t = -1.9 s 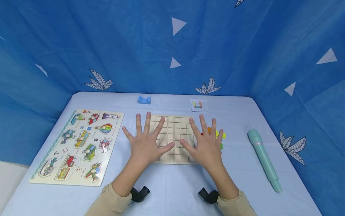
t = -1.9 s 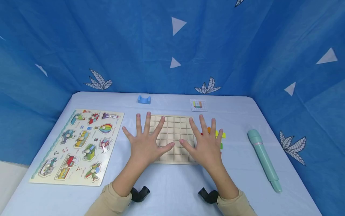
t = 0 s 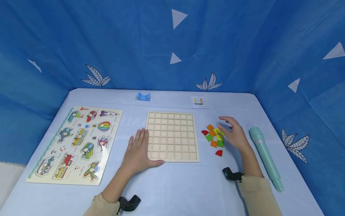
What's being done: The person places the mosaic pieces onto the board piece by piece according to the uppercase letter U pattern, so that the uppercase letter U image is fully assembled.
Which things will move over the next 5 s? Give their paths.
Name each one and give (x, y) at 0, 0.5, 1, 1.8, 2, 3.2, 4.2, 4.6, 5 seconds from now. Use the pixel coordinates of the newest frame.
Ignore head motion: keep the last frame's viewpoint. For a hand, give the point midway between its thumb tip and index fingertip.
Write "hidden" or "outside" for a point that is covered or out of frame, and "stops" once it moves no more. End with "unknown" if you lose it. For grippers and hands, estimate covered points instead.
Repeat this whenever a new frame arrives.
yellow square tile: (224, 133) (224, 133) (224, 133) (223, 131) (223, 132) (212, 121) (167, 119) (159, 119) (158, 120)
right hand: (220, 122) (225, 124) (226, 126) (225, 130) (225, 131) (213, 121) (167, 118) (158, 118) (157, 119)

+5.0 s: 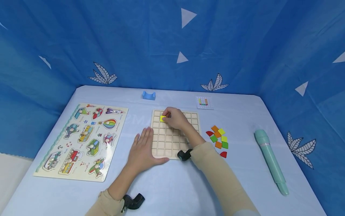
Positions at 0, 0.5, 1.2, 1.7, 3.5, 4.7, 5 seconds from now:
right hand: (162, 118) (162, 119) (170, 117) (190, 118) (224, 125) (223, 130) (223, 130)

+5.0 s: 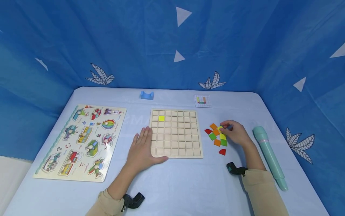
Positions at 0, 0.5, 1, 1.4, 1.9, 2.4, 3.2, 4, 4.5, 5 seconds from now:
yellow square tile: (220, 128) (221, 128) (223, 127) (222, 124) (205, 120) (184, 119) (165, 121) (161, 123) stops
right hand: (221, 128) (222, 128) (223, 128) (221, 124) (204, 120) (183, 119) (163, 121) (159, 123) stops

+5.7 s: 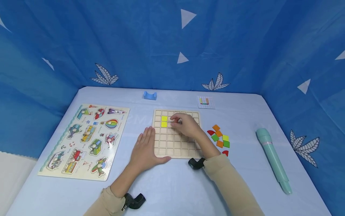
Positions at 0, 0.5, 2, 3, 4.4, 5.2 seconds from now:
yellow square tile: (225, 138) (225, 138) (225, 138) (226, 137) (228, 136) (210, 128)
right hand: (170, 123) (189, 124) (226, 132) (226, 136) (229, 137) (210, 128)

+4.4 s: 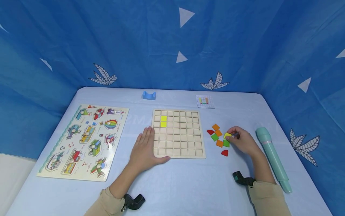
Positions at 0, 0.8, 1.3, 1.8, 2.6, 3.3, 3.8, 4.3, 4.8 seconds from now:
yellow square tile: (227, 136) (209, 128) (190, 125) (173, 127) (164, 129) stops
right hand: (228, 137) (209, 128) (190, 125) (171, 127) (161, 130) (161, 131) (167, 130) (186, 129) (202, 129)

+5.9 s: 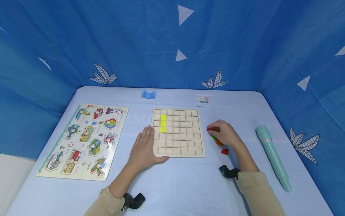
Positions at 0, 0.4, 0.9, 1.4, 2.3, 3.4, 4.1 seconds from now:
red quarter-circle tile: (209, 130) (209, 130) (209, 129) (206, 127) (194, 130) (188, 127) (188, 128)
right hand: (208, 131) (208, 131) (207, 132) (203, 129) (190, 131) (184, 130) (185, 130)

